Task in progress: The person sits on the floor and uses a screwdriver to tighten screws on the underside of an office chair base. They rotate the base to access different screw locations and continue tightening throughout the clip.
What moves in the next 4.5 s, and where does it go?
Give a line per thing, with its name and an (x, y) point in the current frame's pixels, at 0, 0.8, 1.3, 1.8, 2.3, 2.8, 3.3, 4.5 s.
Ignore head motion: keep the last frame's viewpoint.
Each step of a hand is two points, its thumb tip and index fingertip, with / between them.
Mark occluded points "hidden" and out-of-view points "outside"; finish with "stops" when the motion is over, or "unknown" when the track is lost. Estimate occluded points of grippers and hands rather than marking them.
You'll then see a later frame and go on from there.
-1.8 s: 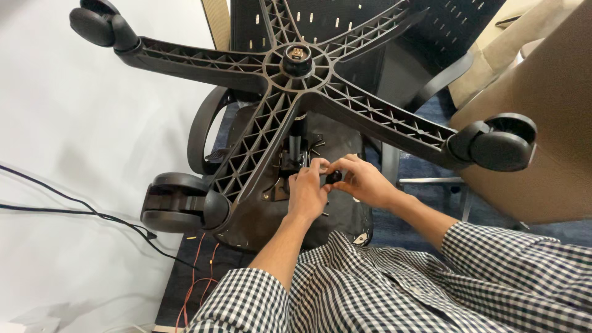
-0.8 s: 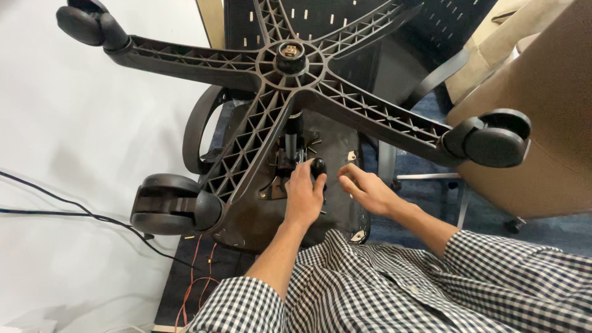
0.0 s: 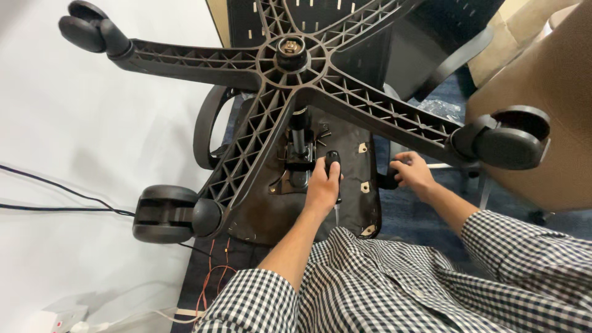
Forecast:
black office chair: (298, 142) (293, 141) (301, 142) (295, 132) (299, 135) (301, 136) (310, 135) (310, 143)
black-handled screwdriver: (334, 170) (346, 175) (353, 177) (352, 176) stops
left hand: (336, 163)/(333, 161) (360, 187)/(354, 178) (358, 179)/(346, 174) (358, 177)/(347, 171) (354, 175)/(344, 167) (352, 172)/(344, 165) (350, 174)/(343, 170) (347, 164)/(340, 164)
right hand: (393, 165)/(397, 160) (366, 206)/(362, 212) (370, 208)/(365, 195) (365, 218)/(363, 201) (380, 222)/(374, 206) (400, 165)/(403, 147) (413, 136)/(428, 116) (359, 194)/(361, 183)

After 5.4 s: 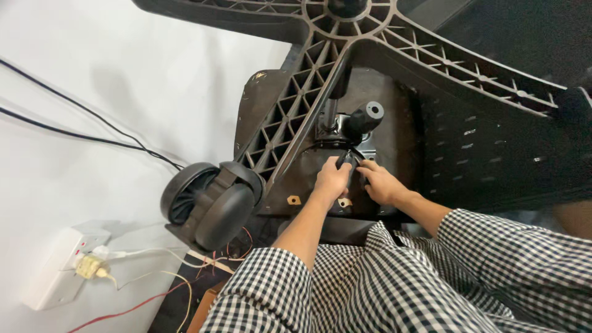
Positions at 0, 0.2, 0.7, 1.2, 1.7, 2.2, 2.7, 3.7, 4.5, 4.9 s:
black-handled screwdriver: (344, 161) (343, 161) (347, 160) (349, 157) (348, 157) (365, 152) (407, 167) (401, 152) stops
metal screw: hidden (367, 169) (377, 182) (366, 159) (365, 159) (368, 157) stops
left hand: (348, 165)/(345, 162) (349, 165)/(344, 162) (354, 165)/(347, 158) (357, 162)/(346, 154) (356, 162)/(344, 151) (371, 158)/(365, 139) (403, 176)/(408, 154) (380, 208)/(365, 195) (399, 186)/(389, 153) (401, 185)/(393, 143)
right hand: (367, 188)/(358, 167) (373, 189)/(366, 174) (378, 186)/(379, 179) (371, 163)/(370, 158) (369, 159)/(370, 158) (377, 164)/(372, 148) (409, 171)/(411, 157) (406, 157)/(412, 141) stops

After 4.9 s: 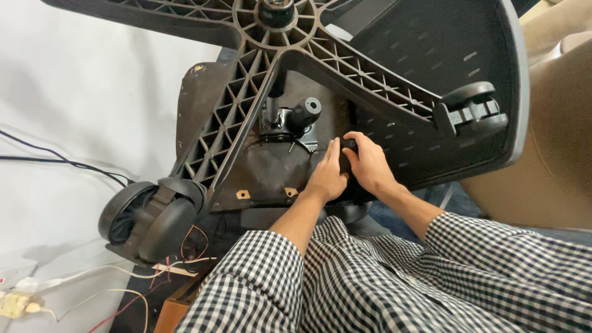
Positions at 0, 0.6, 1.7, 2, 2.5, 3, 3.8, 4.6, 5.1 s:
black-handled screwdriver: (345, 144) (343, 143) (333, 143) (333, 148) (334, 147) (339, 143) (337, 159) (334, 170) (334, 158)
left hand: (345, 176)/(335, 137) (350, 163)/(340, 130) (333, 154)/(335, 135) (330, 158)/(334, 141) (328, 159)/(334, 139) (333, 152)/(338, 135) (333, 153)/(336, 161) (336, 163)/(339, 172) (330, 156)/(344, 162)
right hand: (345, 150)/(347, 135) (344, 149)/(341, 133) (331, 151)/(343, 137) (333, 158)/(335, 141) (332, 157)/(336, 139) (336, 152)/(340, 137) (339, 169)/(350, 152) (335, 185)/(340, 161) (341, 160)/(344, 154)

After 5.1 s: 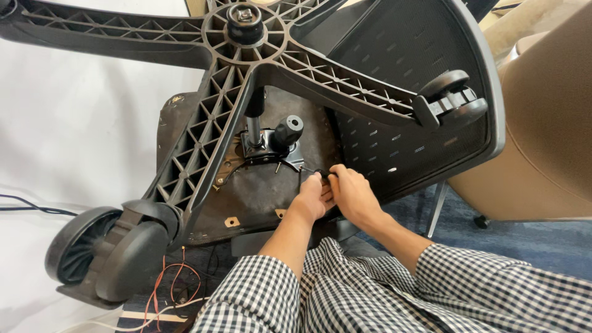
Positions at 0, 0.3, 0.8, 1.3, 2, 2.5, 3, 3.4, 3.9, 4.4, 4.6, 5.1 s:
black office chair: (254, 134) (254, 134) (254, 134) (261, 135) (264, 132) (257, 132) (256, 132) (260, 131) (260, 133) (269, 136) stops
black-handled screwdriver: (323, 175) (334, 165) (344, 167) (342, 167) (339, 167) (334, 166) (332, 168) (335, 167) (331, 168) (333, 158) (333, 158) (330, 178)
left hand: (318, 173)/(333, 177) (335, 182)/(330, 157) (347, 144)/(345, 150) (366, 105)/(354, 98) (340, 181)/(337, 179) (338, 232)/(325, 224) (334, 233)/(326, 222) (328, 236)/(327, 222) (324, 236)/(325, 227) (327, 173)/(322, 149) (326, 168)/(325, 154) (324, 176)/(333, 183)
right hand: (330, 177)/(332, 170) (335, 160)/(339, 156) (333, 175)/(328, 158) (347, 164)/(345, 155) (343, 176)/(343, 158) (343, 172)/(341, 156) (341, 176)/(339, 159) (343, 174)/(342, 158) (338, 174)/(340, 155) (324, 165)/(342, 153) (330, 169)/(337, 149) (326, 184)/(352, 186)

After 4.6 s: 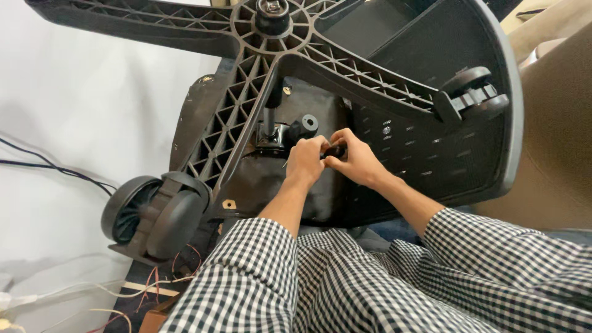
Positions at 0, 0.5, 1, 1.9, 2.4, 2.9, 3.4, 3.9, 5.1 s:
black-handled screwdriver: (332, 151) (328, 171) (332, 179) (332, 177) (340, 169) (339, 173) (337, 177) (343, 175) (332, 170)
left hand: (326, 161)/(325, 147) (324, 170)/(332, 178) (333, 177)/(340, 186) (337, 176)/(344, 186) (344, 168)/(343, 172) (341, 176)/(332, 173) (338, 181)/(340, 178) (345, 175)/(344, 172) (332, 173)/(339, 171)
right hand: (328, 161)/(336, 142) (324, 175)/(348, 179) (338, 184)/(346, 171) (338, 186)/(351, 182) (347, 174)/(355, 164) (347, 179)/(354, 169) (343, 188)/(349, 181) (346, 184)/(355, 173) (339, 180)/(335, 162)

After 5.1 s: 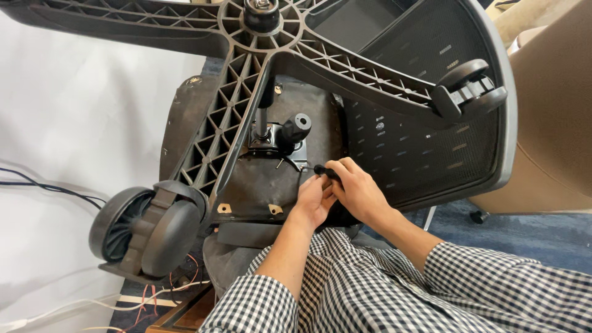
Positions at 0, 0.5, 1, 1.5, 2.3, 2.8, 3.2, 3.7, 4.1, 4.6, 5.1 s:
black-handled screwdriver: (325, 171) (330, 167) (329, 167) (323, 157) (321, 149) (314, 162) (315, 158) (314, 163) (317, 165) (315, 160) (318, 157)
left hand: (324, 174)/(331, 171) (322, 169)/(322, 161) (328, 181)/(323, 158) (327, 170)/(315, 152) (319, 162)/(320, 142) (319, 175)/(318, 153) (314, 171)/(314, 145) (318, 174)/(318, 152) (319, 177)/(319, 156) (318, 173)/(320, 152) (319, 169)/(322, 150)
right hand: (333, 182)/(328, 164) (331, 172)/(337, 161) (325, 175)/(332, 162) (324, 159)/(336, 146) (324, 157)/(323, 138) (314, 171)/(323, 155) (316, 168)/(319, 147) (313, 175)/(319, 156) (315, 177)/(328, 163) (323, 162)/(333, 144) (373, 116)/(392, 108)

